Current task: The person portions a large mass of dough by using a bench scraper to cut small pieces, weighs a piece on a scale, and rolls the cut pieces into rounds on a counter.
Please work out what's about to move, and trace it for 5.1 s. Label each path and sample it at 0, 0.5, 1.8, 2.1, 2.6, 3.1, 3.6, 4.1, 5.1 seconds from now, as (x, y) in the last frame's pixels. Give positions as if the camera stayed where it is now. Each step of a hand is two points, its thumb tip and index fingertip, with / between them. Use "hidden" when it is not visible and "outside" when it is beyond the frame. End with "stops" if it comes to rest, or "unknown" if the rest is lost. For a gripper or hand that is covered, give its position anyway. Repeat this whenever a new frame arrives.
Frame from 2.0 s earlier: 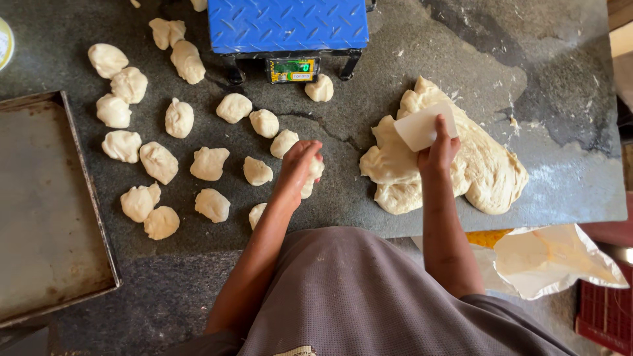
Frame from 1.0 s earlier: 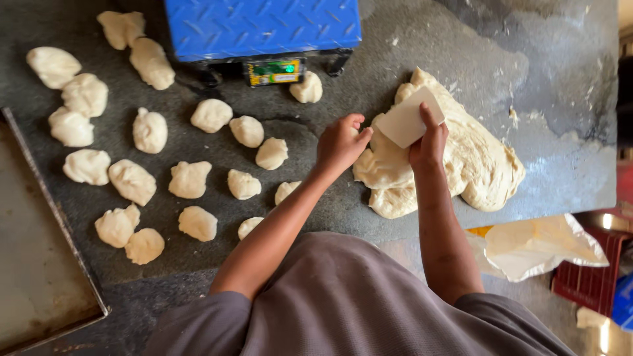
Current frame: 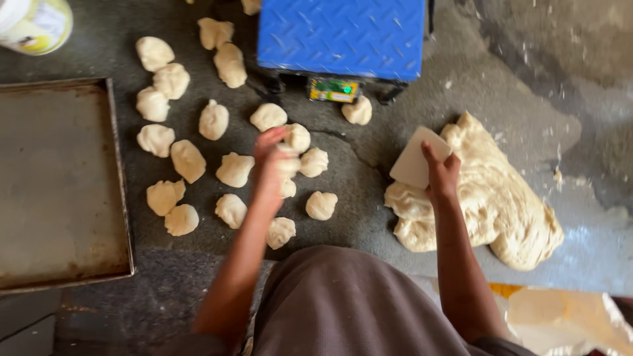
white plastic bench scraper: (419, 158) (410, 151) (411, 143) (419, 142) (526, 143) (470, 129) (444, 147) (458, 158) (428, 183)
large mass of dough: (475, 198) (475, 198) (475, 198) (475, 198) (475, 198) (500, 185) (494, 188) (509, 183) (501, 188)
small dough piece: (285, 158) (150, 66) (186, 20) stops
small dough piece: hidden hidden hidden hidden hidden hidden hidden (407, 186) (371, 143)
left hand: (288, 150)/(283, 132) (93, 58)/(70, 28) (238, 79)/(209, 61) (341, 167)/(331, 143) (387, 181)/(380, 157) (459, 165)/(466, 124) (436, 174)/(431, 156) (410, 196)/(405, 180) (376, 159)/(379, 133)
right hand: (427, 142)/(428, 142) (416, 136)/(418, 133) (414, 127)/(417, 127) (422, 126)/(426, 127) (536, 125)/(536, 125) (474, 118)/(482, 119) (450, 136)/(456, 144) (453, 144)/(459, 145) (427, 168)/(426, 168)

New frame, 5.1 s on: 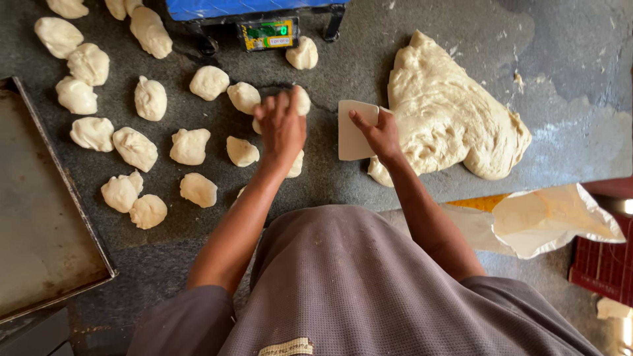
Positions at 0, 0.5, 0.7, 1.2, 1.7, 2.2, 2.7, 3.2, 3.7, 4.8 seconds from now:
white plastic bench scraper: (358, 130) (357, 133) (354, 133) (348, 135) (345, 141) (350, 133) (372, 117) (382, 111) (389, 123) (366, 140)
large mass of dough: (450, 114) (450, 114) (450, 114) (450, 114) (450, 114) (450, 114) (442, 124) (441, 118) (446, 116) (442, 123)
small dough piece: (297, 101) (314, 94) (271, 90) (264, 95) stops
small dough piece: (259, 125) (259, 125) (259, 125) (269, 123) (241, 133) (183, 120) stops
small dough piece: hidden hidden hidden hidden hidden hidden hidden (351, 149) (343, 156) (349, 162)
left hand: (302, 116)/(297, 88) (309, 91)/(310, 76) (282, 105)/(263, 77) (280, 139)/(257, 115) (224, 144)/(216, 122) (250, 140)/(233, 119) (363, 149)/(354, 108) (350, 151)/(342, 127) (334, 167)/(338, 145) (347, 172)/(353, 147)
right hand: (352, 114)/(355, 115) (353, 116)/(356, 118) (349, 116)/(354, 119) (341, 120)/(345, 125) (340, 125)/(343, 128) (351, 117)/(353, 114) (367, 106)/(377, 100) (379, 95)/(387, 97) (382, 111)/(390, 115) (361, 125)/(372, 127)

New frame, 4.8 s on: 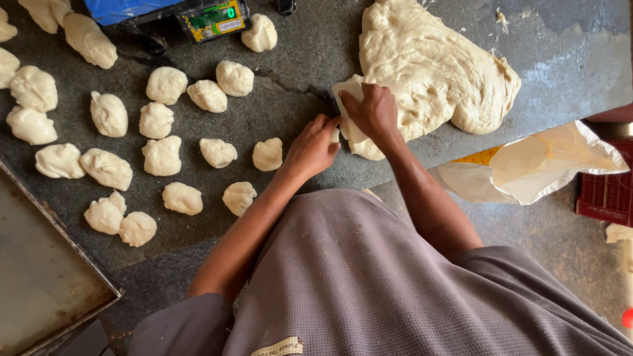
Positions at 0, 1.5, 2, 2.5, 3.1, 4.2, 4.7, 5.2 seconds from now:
white plastic bench scraper: (350, 109) (393, 114) outside outside (365, 4) (394, 1) (354, 48) (369, 51)
large mass of dough: (431, 77) (435, 61) (435, 61) (432, 58) (435, 59) (450, 60) (453, 55) (441, 84)
small dough piece: (334, 135) (246, 111) stops
small dough piece: hidden hidden hidden (372, 21) (336, 43) outside stops
small dough piece: hidden hidden hidden hidden hidden (352, 64) (333, 81) (275, 89)
left hand: (336, 146)/(337, 119) (301, 100)/(293, 76) (369, 21)/outside (380, 22)/outside (344, 51)/(327, 32) (363, 58)/(360, 26) (344, 76)/(336, 59) (238, 66)/(277, 68)
right hand: (342, 93)/(356, 94) (398, 95)/(393, 99) outside outside outside outside (351, 34)/(364, 36) (369, 33)/(372, 33)

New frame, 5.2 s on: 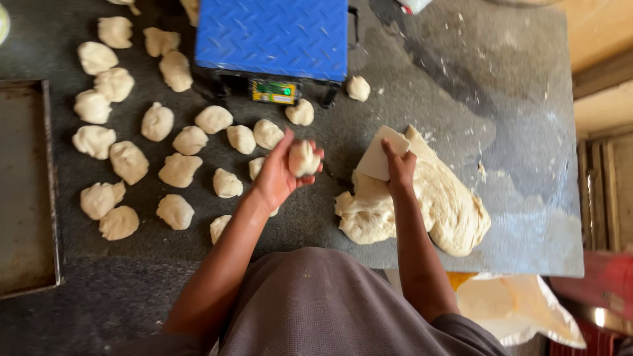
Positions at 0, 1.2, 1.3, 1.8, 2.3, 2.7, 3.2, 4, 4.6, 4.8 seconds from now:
white plastic bench scraper: (383, 153) (367, 178) (366, 178) (382, 179) (348, 204) (349, 198) (342, 206) (377, 175) (355, 194) (377, 196)
large mass of dough: (420, 196) (420, 196) (420, 196) (420, 196) (420, 196) (420, 196) (420, 196) (441, 186) (428, 184) (431, 175)
small dough piece: (304, 158) (291, 189) (292, 189) (294, 190) (303, 200) (297, 195) (280, 168) (303, 153) stops
small dough piece: hidden hidden hidden hidden hidden hidden hidden (365, 200) (343, 218) (340, 216)
left hand: (287, 135)/(314, 145) (304, 186)/(299, 168) (305, 187)/(300, 169) (307, 188)/(302, 172) (311, 189)/(309, 179) (304, 175)/(306, 173) (251, 151)/(274, 154) (368, 213)/(365, 181) (354, 222)/(347, 187) (340, 229)/(345, 201)
right hand: (386, 141)/(388, 141) (365, 178)/(374, 173) (364, 179)/(373, 173) (375, 185)/(380, 180) (340, 196)/(348, 199) (343, 187)/(348, 187) (345, 195)/(334, 191) (372, 180)/(379, 173) (354, 186)/(369, 186) (370, 191)/(379, 194)

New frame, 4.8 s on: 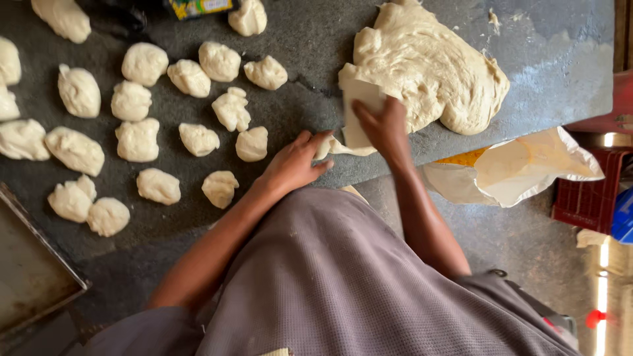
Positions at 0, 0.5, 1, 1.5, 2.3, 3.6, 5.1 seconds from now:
white plastic bench scraper: (363, 113) (340, 138) (335, 139) (420, 49) (348, 78) (381, 25) (363, 79)
large mass of dough: (423, 71) (400, 94) (400, 94) (400, 94) (416, 89) (419, 100) (434, 85)
small dough piece: (326, 146) (319, 154) (281, 76) (294, 17) stops
small dough piece: hidden hidden hidden hidden (336, 118) (292, 127) (292, 127)
small dough piece: hidden hidden hidden hidden hidden (354, 63) (287, 54)
left hand: (329, 161)/(327, 128) (322, 166)/(318, 136) (297, 77)/(301, 69) (307, 42)/(288, 20) (346, 123)/(332, 104) (358, 74)/(352, 33) (359, 112)/(353, 76)
right hand: (353, 109)/(365, 108) (332, 128)/(338, 128) (328, 126)/(331, 131) (400, 48)/(414, 42) (341, 68)/(354, 71) (373, 14)/(385, 19) (366, 66)/(376, 72)

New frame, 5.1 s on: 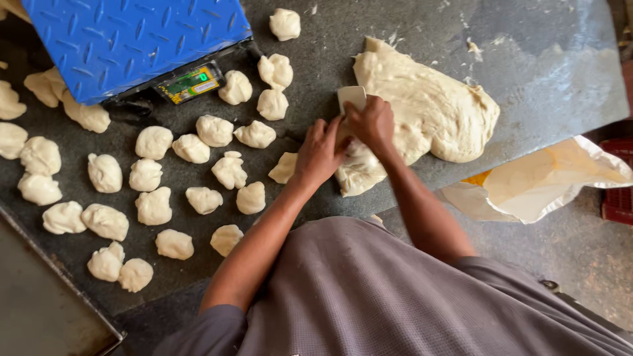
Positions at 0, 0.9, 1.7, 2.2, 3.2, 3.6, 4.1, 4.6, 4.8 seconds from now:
white plastic bench scraper: (352, 109) (384, 113) (344, 143) (336, 160) (359, 134) (408, 142) (363, 148) (349, 151) (349, 163)
large mass of dough: (417, 109) (419, 116) (416, 113) (416, 108) (421, 101) (430, 97) (419, 95) stops
small dough piece: (342, 134) (308, 60) stops
small dough piece: hidden hidden (332, 167) (316, 174) (298, 129) stops
small dough piece: hidden hidden hidden hidden (356, 184) (355, 178) (295, 178) (274, 177) (301, 174)
left hand: (349, 145)/(338, 113) (318, 87)/(284, 70) (336, 181)/(329, 160) (315, 187)/(306, 169) (362, 192)/(354, 146) (345, 186)/(340, 173) (277, 170)/(304, 159) (258, 156)/(285, 152) (296, 166)/(309, 141)
right hand: (353, 98)/(365, 100) (375, 108)/(381, 106) (344, 131)/(355, 131) (331, 149)/(344, 150) (356, 130)/(366, 124) (394, 135)/(403, 134) (354, 139)/(359, 138) (344, 144)/(347, 145) (350, 145)/(353, 138)

